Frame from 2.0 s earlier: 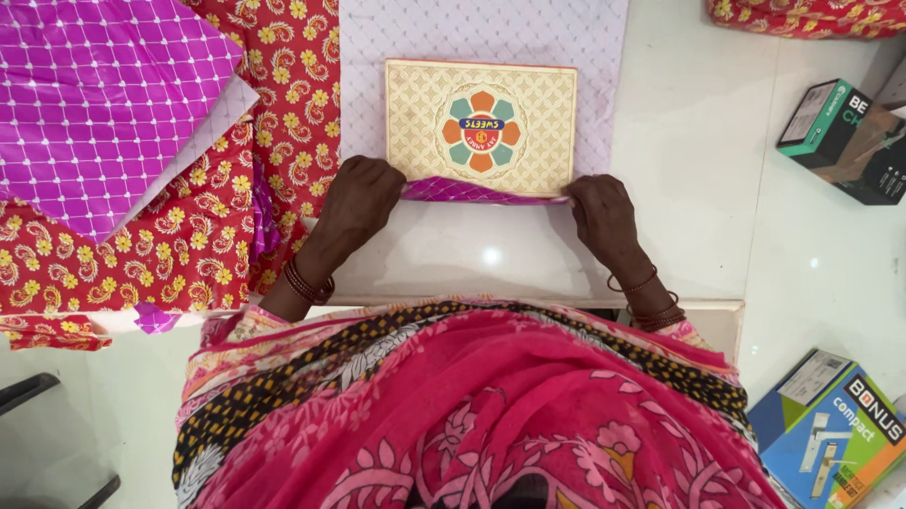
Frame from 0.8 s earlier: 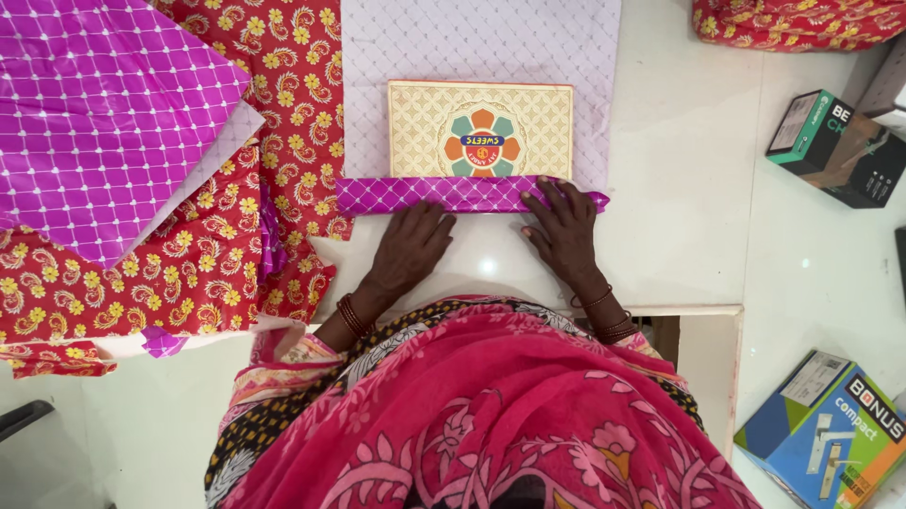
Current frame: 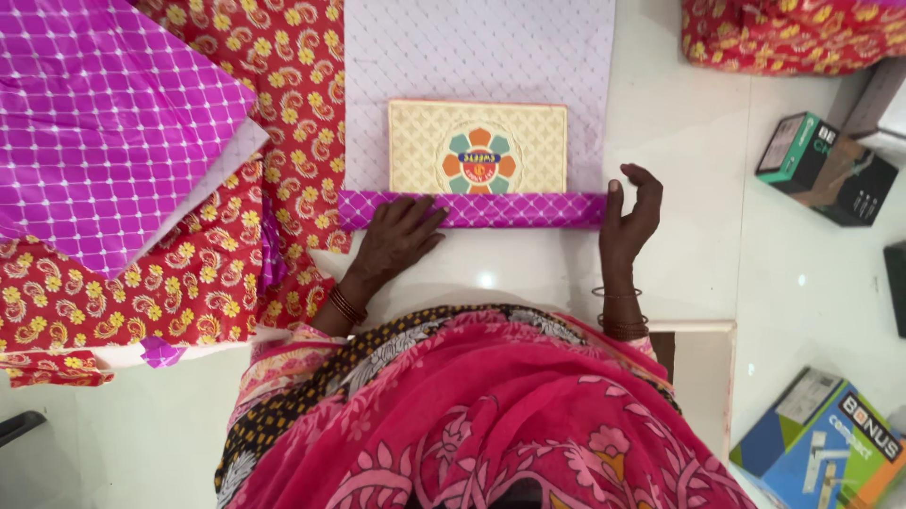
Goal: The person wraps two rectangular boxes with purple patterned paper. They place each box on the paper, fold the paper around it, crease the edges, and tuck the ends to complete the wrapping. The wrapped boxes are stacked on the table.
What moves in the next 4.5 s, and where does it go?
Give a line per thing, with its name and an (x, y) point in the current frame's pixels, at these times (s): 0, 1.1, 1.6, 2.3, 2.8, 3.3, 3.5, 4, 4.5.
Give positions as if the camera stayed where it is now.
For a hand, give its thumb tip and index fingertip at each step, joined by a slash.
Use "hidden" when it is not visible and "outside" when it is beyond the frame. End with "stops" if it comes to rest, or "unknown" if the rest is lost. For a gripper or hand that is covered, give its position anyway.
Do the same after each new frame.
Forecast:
purple patterned wrapping paper sheet: (477, 113) (448, 69) (454, 125) (467, 178) (474, 175) (468, 171) (468, 170) (466, 164) (471, 157)
left hand: (441, 238)/(443, 210) (413, 227)/(429, 204) (435, 225)/(427, 204) (426, 234)/(409, 209) (424, 228)/(387, 203) (419, 235)/(419, 228) (409, 240)/(411, 228) (419, 245)/(405, 223) (400, 217)/(402, 207)
right hand: (610, 185)/(615, 175) outside (503, 52)/(502, 20) (460, 254)/(463, 239) (458, 267)/(463, 239) (462, 263)/(451, 238) (467, 262)/(455, 239) (528, 240)/(547, 210) (585, 228)/(604, 192)

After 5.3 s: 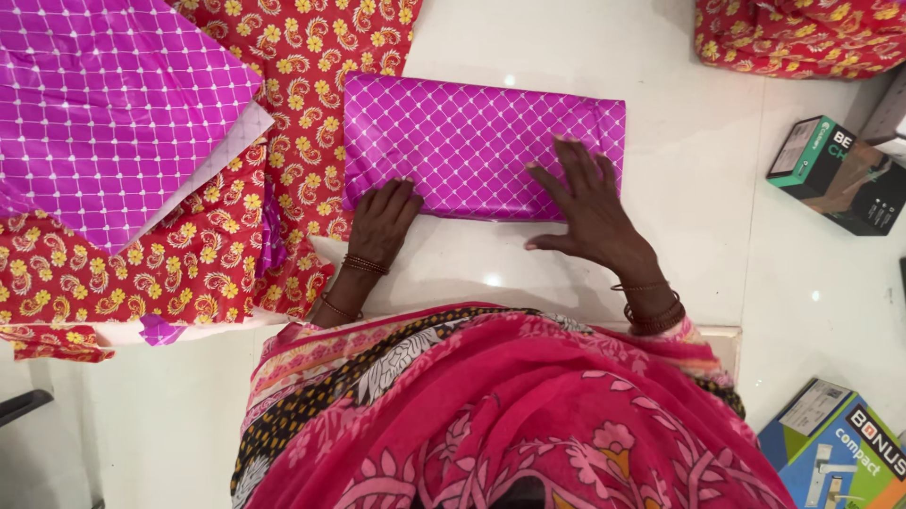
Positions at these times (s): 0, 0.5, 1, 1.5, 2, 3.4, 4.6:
purple patterned wrapping paper sheet: (484, 147) (457, 140) (453, 125) (471, 140) (476, 167) (458, 173) (456, 165)
left hand: (409, 210)/(415, 195) (382, 163)/(337, 146) (385, 146)/(331, 110) (447, 97)/(404, 58) (528, 141)/(525, 115) (523, 182)/(540, 167) (520, 139)/(512, 125)
right hand: (533, 240)/(540, 159) (493, 157)/(513, 90) (458, 150)/(486, 84) (526, 154)/(500, 137) (551, 184)/(520, 168) (547, 196)/(527, 184) (528, 222)/(545, 177)

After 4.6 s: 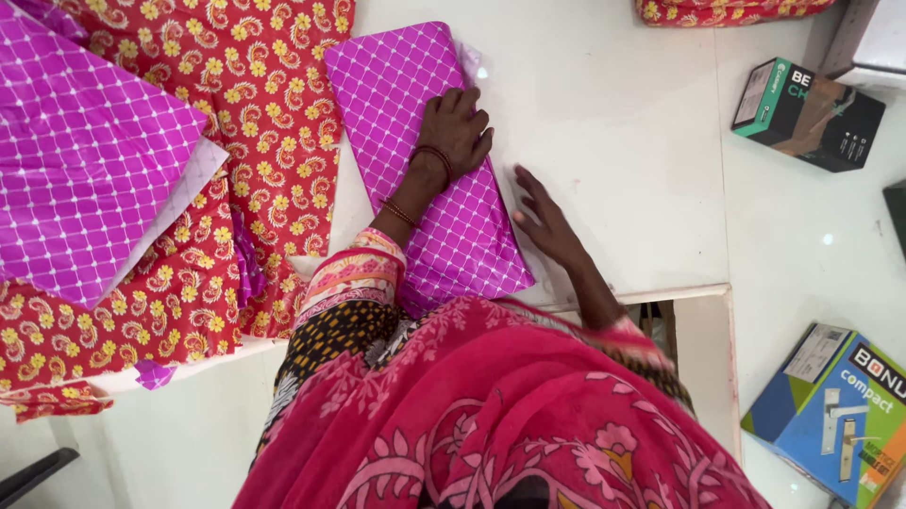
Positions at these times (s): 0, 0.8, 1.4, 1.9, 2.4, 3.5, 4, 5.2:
purple patterned wrapping paper sheet: (429, 170) (437, 165) (432, 161) (435, 161) (435, 163) (437, 169) (433, 168) (437, 189)
left hand: (489, 134)/(479, 122) (456, 68)/(444, 50) (456, 76)/(451, 56) (458, 80)/(443, 60) (459, 77)/(443, 55) (366, 75)/(329, 83) (362, 69)/(361, 83) (376, 125)/(351, 113)
right hand: (507, 217)/(518, 169) (488, 95)/(484, 66) (517, 6)/outside (510, 75)/(476, 47) (468, 57)/(456, 37) (448, 59)/(453, 68) (436, 62)/(440, 62) (457, 87)/(456, 60)

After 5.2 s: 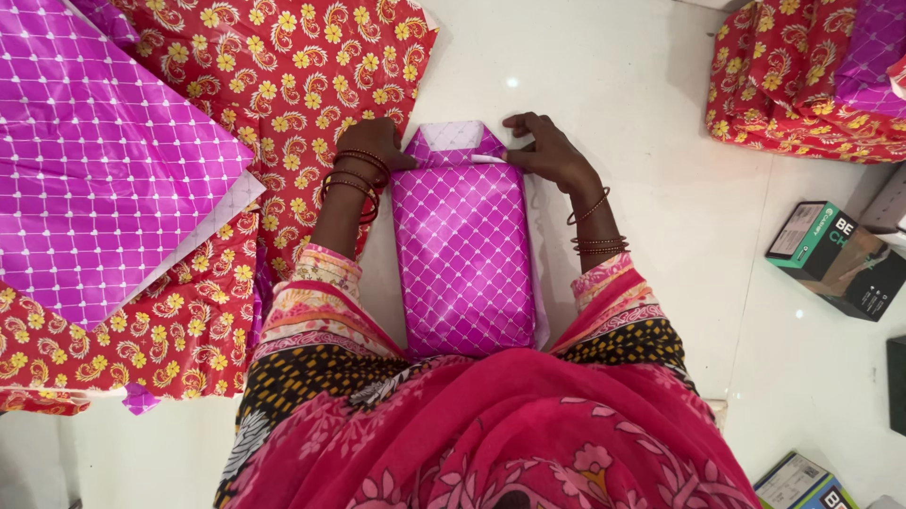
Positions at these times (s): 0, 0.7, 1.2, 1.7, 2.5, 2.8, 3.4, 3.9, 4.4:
purple patterned wrapping paper sheet: (463, 245) (466, 259) (477, 279) (488, 294) (489, 290) (488, 287) (492, 279) (536, 161) (474, 148)
left hand: (413, 169)/(390, 151) (419, 180)/(404, 171) (427, 201)/(419, 192) (449, 270)/(460, 198) (444, 261)/(454, 250) (454, 246)/(450, 174) (468, 225)/(471, 168) (460, 256)/(430, 201) (483, 247)/(463, 234)
right hand: (505, 154)/(508, 126) (507, 172)/(500, 167) (538, 207)/(528, 200) (552, 263)/(544, 213) (559, 260)/(544, 248) (557, 247)/(550, 245) (551, 207)/(562, 170) (445, 205)/(400, 150) (407, 250)/(369, 247)

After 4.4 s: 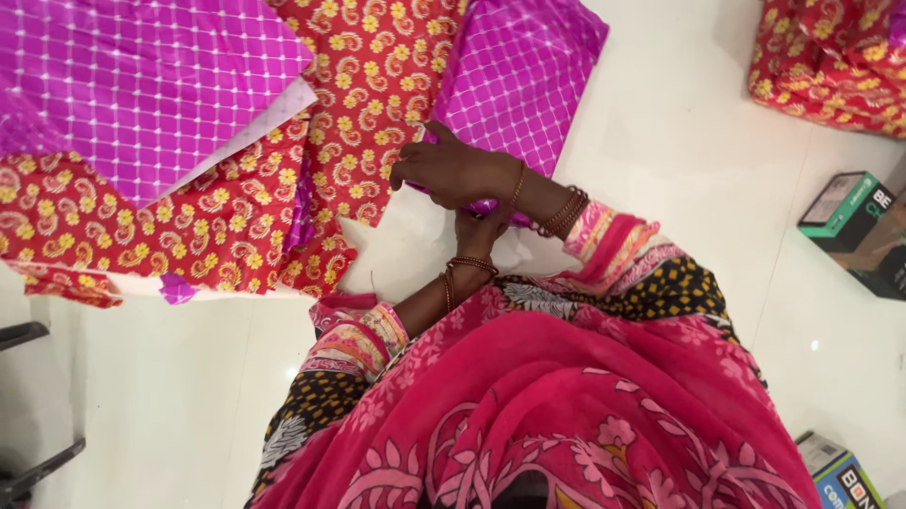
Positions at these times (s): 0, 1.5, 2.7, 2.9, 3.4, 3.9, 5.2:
purple patterned wrapping paper sheet: (512, 102) (529, 116) (537, 130) (541, 129) (546, 127) (545, 119) (560, 132)
left hand: (505, 208)/(486, 195) (479, 216)/(460, 202) (505, 247)/(490, 239) (506, 249)/(491, 240) (510, 249)/(495, 240) (508, 252)/(494, 240) (522, 78)/(509, 45)
right hand: (433, 190)/(396, 182) (512, 228)/(529, 212) (619, 47)/(620, 41) (636, 20)/(640, 12) (494, 108)/(497, 102) (471, 50)/(488, 16) (559, 25)/(562, 31)

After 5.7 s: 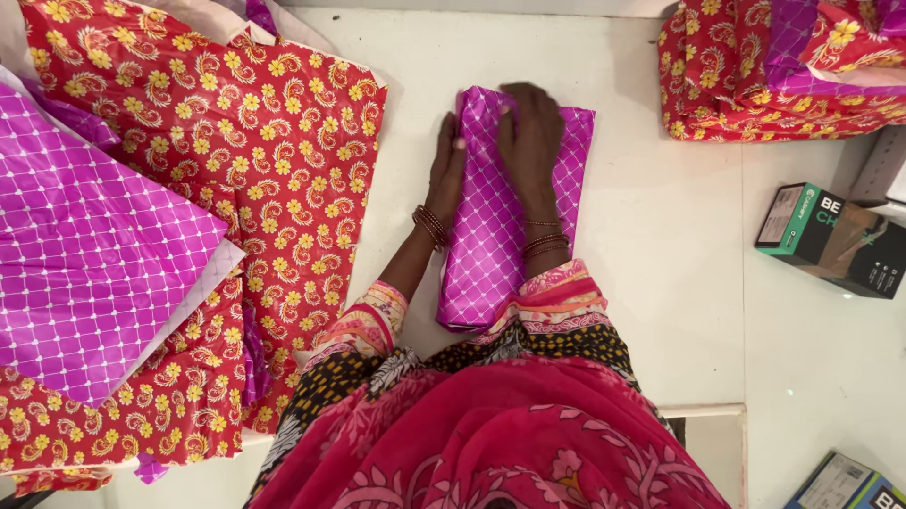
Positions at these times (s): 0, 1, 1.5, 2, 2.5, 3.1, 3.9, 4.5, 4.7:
purple patterned wrapping paper sheet: (510, 206) (513, 218) (506, 220) (508, 216) (507, 217) (511, 229) (514, 231) (508, 233) (507, 232)
left hand: (464, 141)/(449, 116) (472, 138)/(431, 99) (474, 142)/(430, 104) (478, 142)/(431, 99) (475, 140)/(436, 98) (524, 153)/(510, 131) (532, 155)/(517, 154) (490, 138)/(488, 107) (485, 143)/(473, 90)
right hand: (505, 110)/(506, 94) (507, 130)/(508, 119) (482, 98)/(496, 103) (503, 79)/(509, 74) (493, 134)/(487, 107) (546, 126)/(538, 110) (571, 146)/(588, 132) (558, 153)/(564, 156) (557, 150)/(564, 159)

